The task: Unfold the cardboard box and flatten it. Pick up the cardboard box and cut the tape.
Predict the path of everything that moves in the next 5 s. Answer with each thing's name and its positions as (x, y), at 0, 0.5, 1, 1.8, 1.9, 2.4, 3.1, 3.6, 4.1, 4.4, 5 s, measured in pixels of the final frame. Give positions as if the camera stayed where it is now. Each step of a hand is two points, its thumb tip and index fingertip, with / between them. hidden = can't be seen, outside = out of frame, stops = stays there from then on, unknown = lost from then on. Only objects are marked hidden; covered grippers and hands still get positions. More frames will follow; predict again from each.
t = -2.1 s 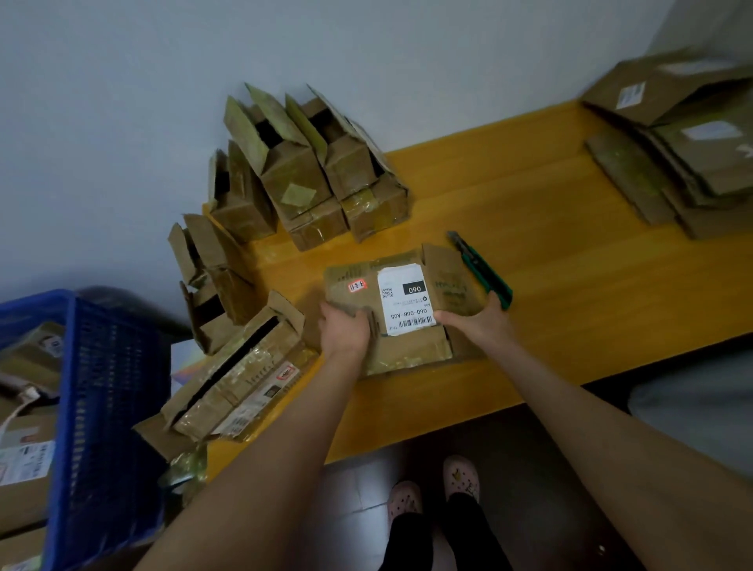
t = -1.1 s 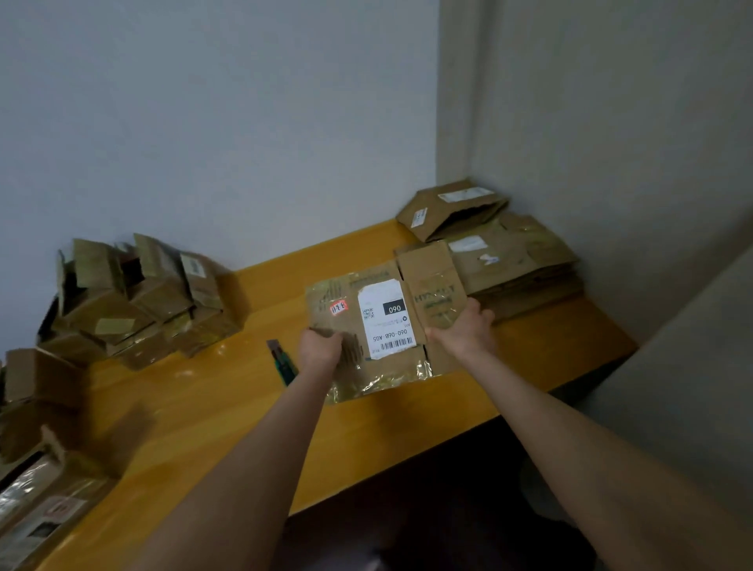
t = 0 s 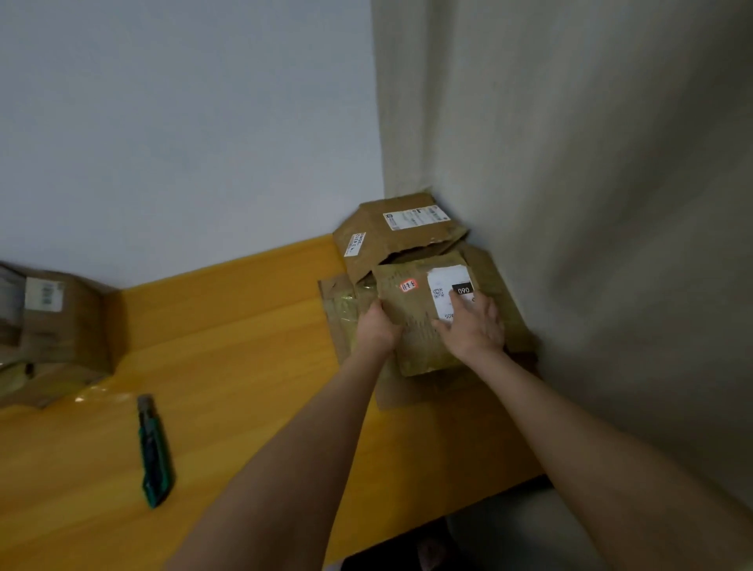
flattened cardboard box with white shipping label: (447, 308) (437, 295) stops
green utility knife: (153, 452) (153, 452) (153, 452) (153, 452) (153, 452) (153, 452) (153, 452) (153, 452) (153, 452) (153, 452) (107, 475)
left hand: (403, 320)/(385, 302) (298, 394)/(266, 354) (116, 512)/(64, 470) outside outside outside outside outside outside outside outside
right hand: (436, 317)/(454, 289) (340, 355)/(358, 309) (168, 454)/(193, 395) outside outside outside outside outside outside/(24, 464) (59, 473)/(97, 442) (83, 495)/(114, 475)

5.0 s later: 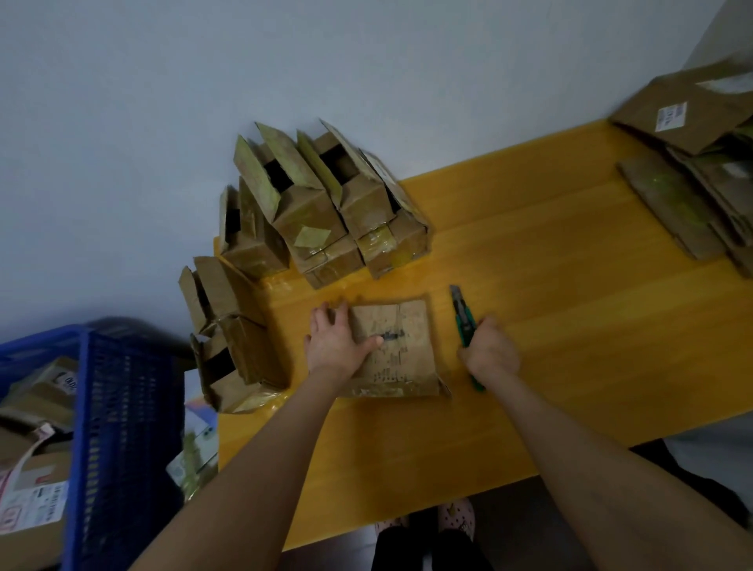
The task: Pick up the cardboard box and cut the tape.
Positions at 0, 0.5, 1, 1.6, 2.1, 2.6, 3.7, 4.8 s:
narrow taped cardboard box: (379, 348) (366, 355) (368, 358) (369, 352) (369, 343) (360, 340) (358, 350) (353, 351)
green utility knife: (467, 333) (443, 321) (441, 325) (457, 317) (466, 306) (450, 314) (457, 365) (472, 400)
left hand: (380, 335)/(343, 297) (345, 345)/(306, 323) (359, 372)/(317, 321) (335, 356)/(308, 325) (305, 306)/(302, 316) (315, 332)/(291, 298) (383, 355)/(375, 298) (381, 351)/(374, 295)
right hand: (465, 345)/(484, 330) (429, 327)/(437, 326) (425, 330)/(437, 331) (436, 320)/(446, 322) (445, 314)/(452, 310) (430, 320)/(442, 314) (447, 364)/(445, 332) (451, 394)/(454, 374)

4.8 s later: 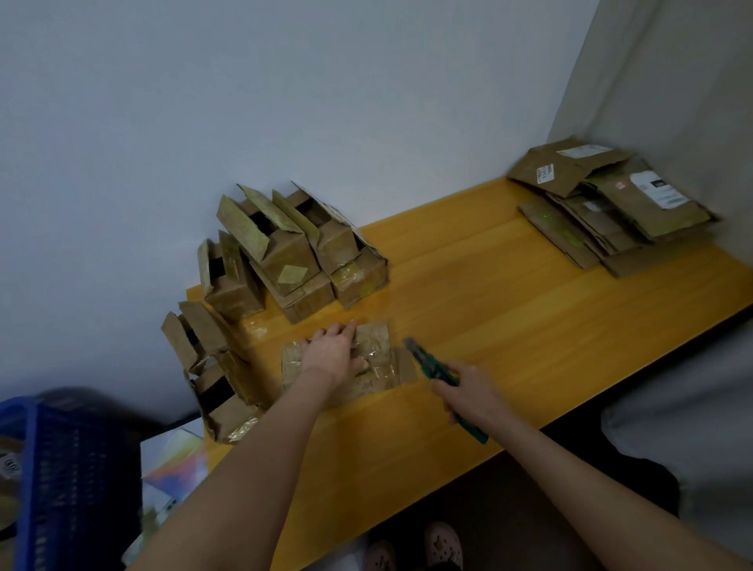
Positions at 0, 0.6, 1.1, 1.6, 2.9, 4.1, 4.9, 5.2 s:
narrow taped cardboard box: (341, 363) (350, 379) (342, 372) (342, 376) (327, 369) (353, 371) (351, 362) (348, 353)
green utility knife: (445, 386) (380, 344) (369, 344) (369, 344) (354, 356) (421, 337) (445, 342) (445, 342)
left hand: (365, 361)/(353, 315) (346, 361)/(331, 354) (343, 351)/(327, 340) (342, 362)/(324, 355) (337, 343)/(310, 353) (342, 352)/(338, 351) (342, 343)/(332, 334) (348, 342)/(313, 301)
right hand: (428, 381)/(428, 367) (368, 341)/(378, 336) (354, 354)/(365, 336) (354, 352)/(363, 335) (355, 361)/(350, 328) (425, 355)/(425, 326) (357, 353)/(363, 368) (357, 344)/(363, 358)

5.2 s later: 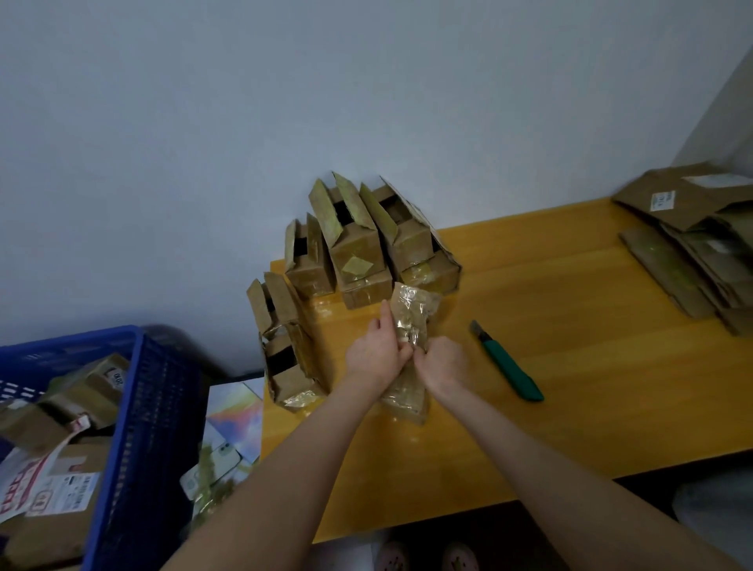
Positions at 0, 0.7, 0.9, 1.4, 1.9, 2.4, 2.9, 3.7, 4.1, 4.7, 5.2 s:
green utility knife: (508, 363) (508, 363) (508, 363) (508, 363) (508, 363) (508, 363) (508, 363) (508, 363) (499, 350) (487, 339) (483, 340)
left hand: (409, 340)/(382, 294) (401, 347)/(372, 293) (396, 337)/(371, 299) (383, 327)/(388, 337) (393, 318)/(395, 331) (402, 313)/(406, 322) (377, 308)/(384, 313) (415, 337)/(425, 299) (424, 338)/(433, 313) (419, 322)/(422, 310) (419, 331)/(422, 320)
right hand: (417, 344)/(420, 359) (410, 347)/(412, 363) (416, 341)/(417, 359) (420, 337)/(425, 357) (416, 330)/(471, 295) (455, 327)/(458, 326) (446, 331)/(438, 317) (435, 339)/(437, 322) (496, 361)/(507, 353) (480, 346)/(478, 331) (472, 334)/(478, 331)

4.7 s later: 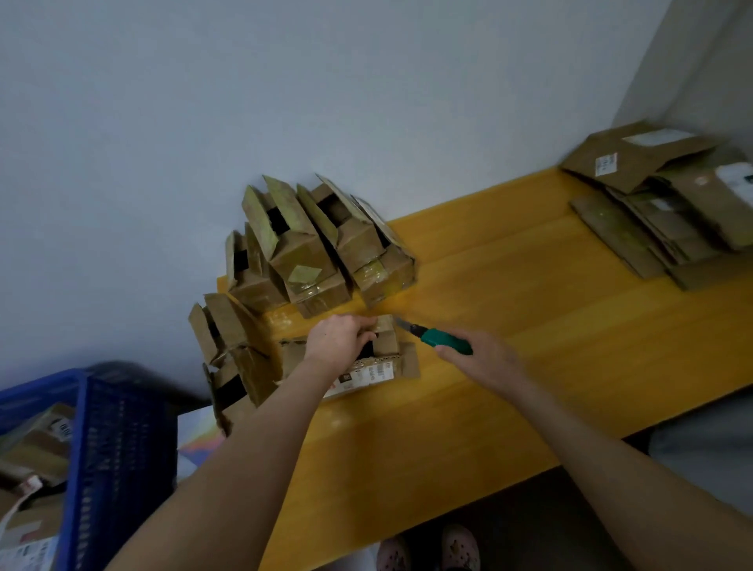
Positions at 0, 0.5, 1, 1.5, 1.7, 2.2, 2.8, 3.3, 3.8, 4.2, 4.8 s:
narrow taped cardboard box: (349, 361) (353, 369) (348, 380) (356, 362) (372, 349) (362, 373) (373, 308) (380, 310) (377, 333) (385, 336) (376, 369)
green utility knife: (441, 339) (437, 342) (437, 362) (449, 383) stops
left hand: (373, 328)/(376, 313) (375, 337)/(377, 325) (353, 322)/(349, 322) (332, 312)/(333, 318) (320, 316)/(330, 326) (334, 323)/(343, 332) (348, 339)/(298, 324) (301, 330)/(308, 313) (291, 343)/(306, 323) (326, 346)/(298, 349) (335, 378)/(324, 374)
right hand: (438, 345)/(435, 328) (427, 334)/(435, 329) (443, 387)/(443, 366) (375, 321)/(401, 297) (407, 316)/(422, 285) (389, 306)/(390, 295) (432, 282)/(428, 307) (446, 288)/(438, 299) (416, 330)/(423, 340) (422, 352)/(429, 342) (422, 376)/(431, 356)

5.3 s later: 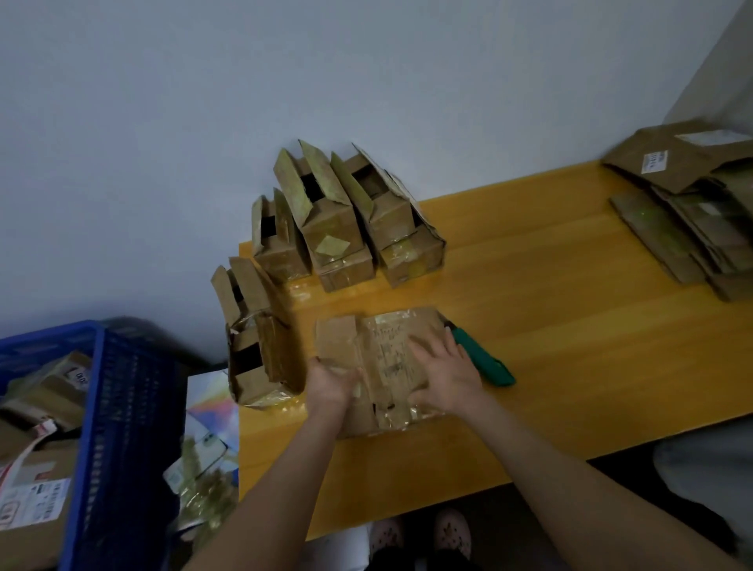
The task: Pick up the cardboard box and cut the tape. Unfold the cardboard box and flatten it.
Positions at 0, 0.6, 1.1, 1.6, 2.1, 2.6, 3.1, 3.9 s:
narrow taped cardboard box: (385, 370) (396, 369) (390, 371) (390, 371) (391, 372) (390, 374) (391, 373) (386, 390)
green utility knife: (480, 356) (471, 344) (481, 334) stops
left hand: (361, 368)/(325, 361) (410, 365)/(385, 333) (393, 362)/(372, 331) (384, 351)/(361, 322) (382, 352)/(365, 324) (392, 389)/(363, 363) (391, 389)/(363, 365) (375, 374)/(356, 348)
right hand: (405, 395)/(407, 333) (466, 357)/(459, 325) (393, 343)/(392, 315) (388, 346)/(391, 321) (386, 344)/(387, 319) (390, 361)/(396, 333) (392, 379)/(399, 347) (382, 363)/(388, 334)

